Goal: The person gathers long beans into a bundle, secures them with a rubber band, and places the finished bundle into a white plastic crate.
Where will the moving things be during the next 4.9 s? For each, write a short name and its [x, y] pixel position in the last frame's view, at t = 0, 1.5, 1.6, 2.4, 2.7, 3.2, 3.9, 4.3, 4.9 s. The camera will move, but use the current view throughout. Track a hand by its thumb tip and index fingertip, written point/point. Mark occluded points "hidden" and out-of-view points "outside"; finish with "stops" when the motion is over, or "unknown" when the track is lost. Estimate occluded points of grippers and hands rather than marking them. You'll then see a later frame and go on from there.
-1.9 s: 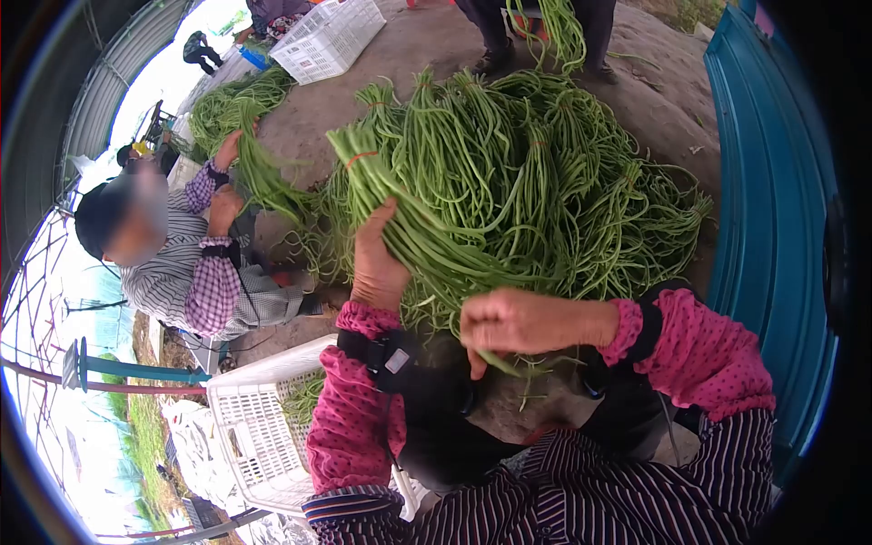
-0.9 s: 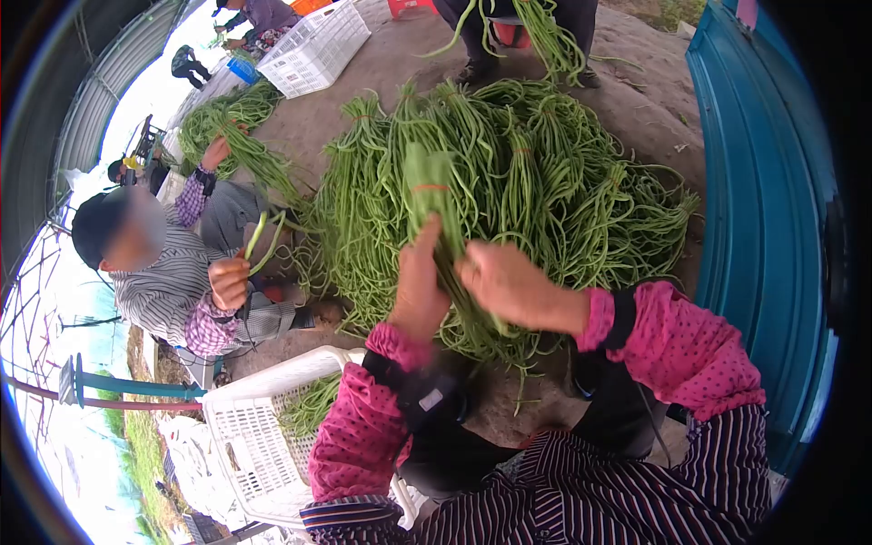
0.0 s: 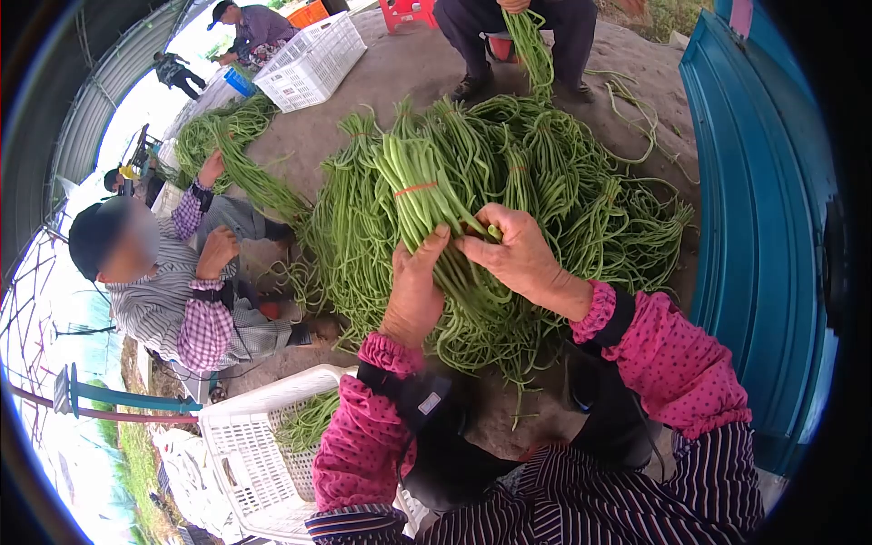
banded bundle of long beans: [443, 238] [413, 259] [437, 264] [487, 259] [487, 271] [503, 260] [486, 276] [404, 249] [412, 224]
left hand: [442, 230]/[447, 217] [387, 239]/[424, 216] [424, 255]/[446, 230] [485, 269]/[470, 251] [486, 300]/[482, 266] [483, 299]/[445, 230] [534, 318]/[531, 271] [442, 251]/[440, 233] [460, 212]/[443, 185]
right hand: [464, 247]/[474, 237] [462, 255]/[477, 222] [461, 265]/[463, 225] [473, 218]/[457, 202] [468, 242]/[449, 219] [479, 232]/[464, 214] [456, 254]/[436, 231] [461, 260]/[455, 218] [448, 314]/[439, 260]

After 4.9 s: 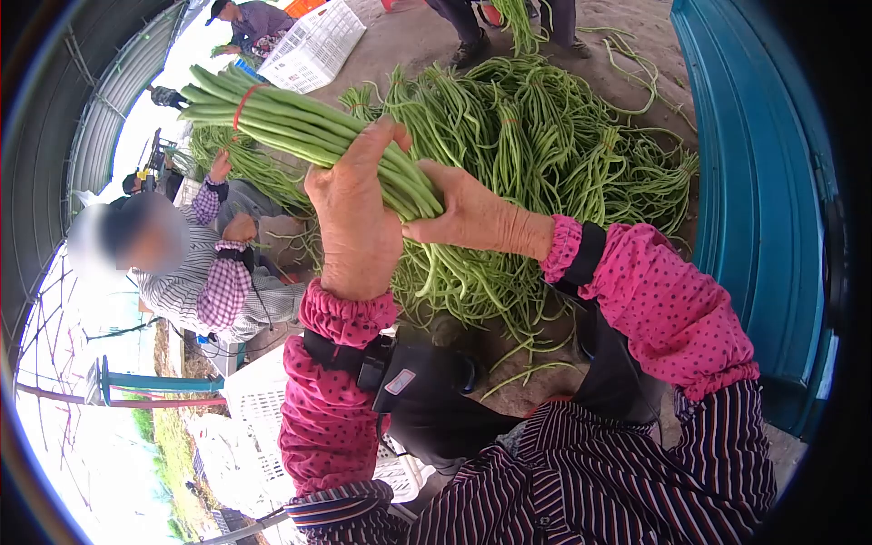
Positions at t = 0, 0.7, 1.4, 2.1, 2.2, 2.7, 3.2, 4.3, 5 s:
banded bundle of long beans: [361, 157] [350, 158] [346, 162] [341, 187] [317, 194] [260, 212] [280, 193] [142, 380] [187, 466]
left hand: [390, 137]/[381, 120] [376, 143]/[390, 142] [382, 168]/[377, 150] [322, 152]/[323, 150] [316, 181]/[295, 153] [229, 178]/[236, 173] [244, 163]/[245, 166] [95, 386]/[101, 377] [177, 457]/[178, 453]
right hand: [406, 236]/[400, 191] [426, 177]/[429, 173] [425, 205]/[437, 191] [508, 109]/[513, 120] [514, 110]/[518, 123] [445, 172]/[443, 177] [433, 266]/[446, 256] [461, 269]/[465, 266] [488, 267]/[491, 267]

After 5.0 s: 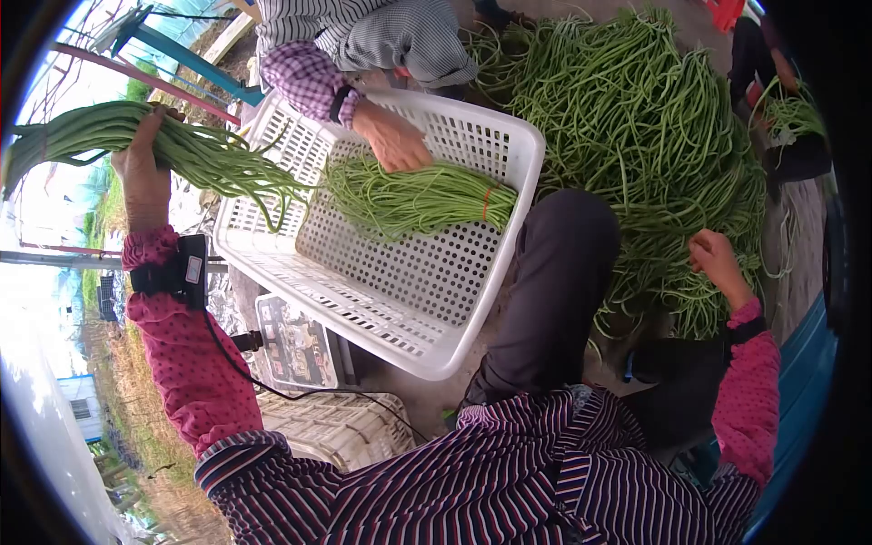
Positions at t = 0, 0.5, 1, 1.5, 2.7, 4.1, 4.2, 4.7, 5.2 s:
banded bundle of long beans: [157, 139] [368, 213] [393, 233] [399, 234] [496, 168] hidden hidden hidden hidden
banded bundle of long beans: hidden hidden hidden hidden hidden [720, 182] [720, 182] [722, 186] [730, 210]
left hand: [156, 114]/[162, 109] [364, 210]/[376, 200] [429, 266]/[419, 257] [468, 271]/[460, 277] [531, 129]/[518, 137] [733, 193]/[727, 190] [738, 187]/[733, 182] [738, 200]/[726, 170] [740, 201]/[733, 184]
right hand: [694, 246]/[693, 248] [702, 257]/[698, 259] [730, 257]/[727, 261] [723, 261]/[721, 265] [707, 295]/[708, 289] [726, 305]/[728, 302] [727, 306]/[730, 301] [739, 306]/[740, 303] [723, 297]/[724, 290]

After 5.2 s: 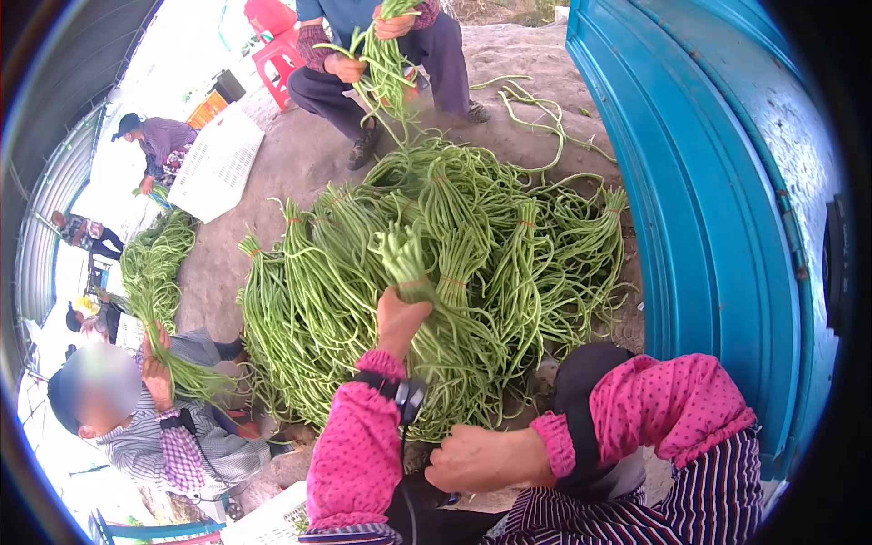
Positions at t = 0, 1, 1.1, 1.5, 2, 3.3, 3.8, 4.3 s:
banded bundle of long beans: [433, 320] [248, 492] [267, 468] [302, 431] [317, 428] [320, 432] [321, 420] [324, 421]
handful of loose pale long beans: hidden hidden hidden hidden hidden [330, 412] [380, 388] [368, 402]
left hand: [426, 302]/[411, 292] [168, 483]/[173, 445] [201, 453]/[211, 403] [200, 413]/[258, 367] [238, 399]/[268, 379] [259, 386]/[283, 378] [229, 411]/[252, 385] [248, 398]/[278, 369]
right hand: [456, 483]/[455, 474] [379, 536]/[328, 460] [382, 524]/[344, 468] [374, 473]/[354, 440] [378, 461]/[374, 417] [351, 428]/[378, 436] [382, 394]/[393, 408] [366, 419]/[370, 404]

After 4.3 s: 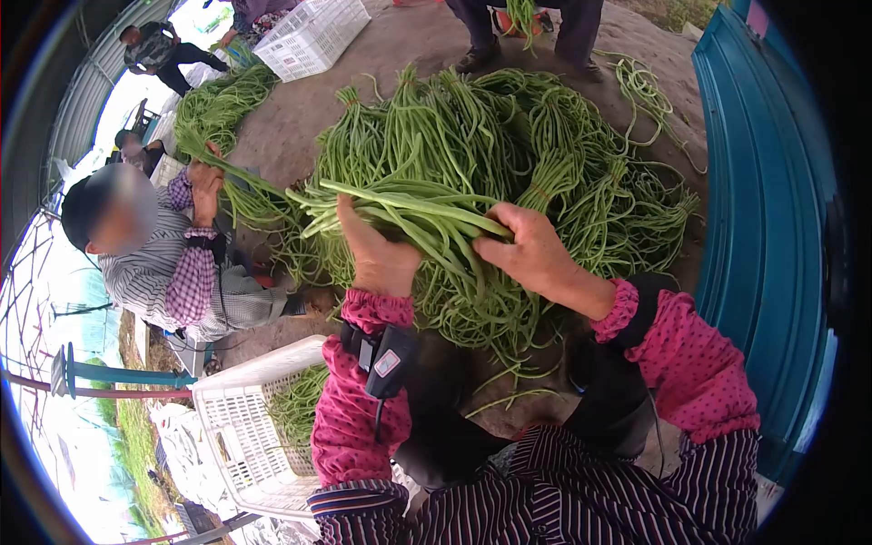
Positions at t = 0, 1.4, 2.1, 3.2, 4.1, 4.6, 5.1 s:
banded bundle of long beans: [425, 234] [455, 235] [443, 237] [440, 241] [389, 234] [418, 239] [416, 268]
handful of loose pale long beans: [484, 225] [496, 201] [496, 210] [492, 219] [525, 199] [471, 226] [482, 247]
left hand: [345, 191]/[392, 172] [447, 182]/[433, 172] [398, 171]/[431, 174] [379, 173]/[409, 177] [289, 220]/[316, 203] [321, 200]/[360, 187] [324, 204]/[352, 202]
right hand: [477, 240]/[481, 230] [480, 230]/[486, 227] [479, 230]/[482, 231] [483, 238]/[487, 240] [494, 213]/[494, 212] [476, 241]/[472, 227] [482, 271]/[482, 270]

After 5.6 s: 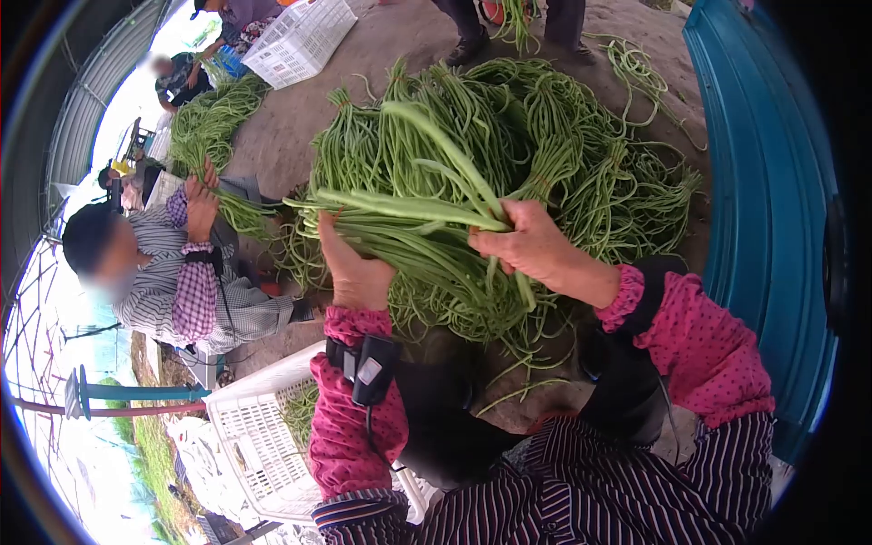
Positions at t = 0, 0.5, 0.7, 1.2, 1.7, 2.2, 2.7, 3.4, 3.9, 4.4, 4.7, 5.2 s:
banded bundle of long beans: [416, 252] [446, 243] [450, 236] [392, 248] [393, 273] [379, 288] [383, 288] [408, 280] [401, 260] [405, 253] [409, 252] [443, 260]
handful of loose pale long beans: [490, 218] [481, 241] [475, 249] [509, 240] [541, 188] [668, 73] [695, 36] [663, 98] [633, 79] stops
left hand: [324, 208]/[360, 195] [374, 191]/[408, 188] [386, 187]/[417, 189] [295, 228]/[324, 214] [325, 243]/[313, 237] [332, 286]/[289, 257] [314, 255]/[309, 251] [316, 231]/[343, 233] [319, 217]/[356, 213] [327, 208]/[373, 202] [340, 210]/[381, 206] [404, 215]/[428, 216]
right hand: [473, 240]/[473, 235] [479, 269]/[476, 269] [467, 278]/[471, 280] [500, 267]/[498, 266] [521, 213]/[521, 221] unknown

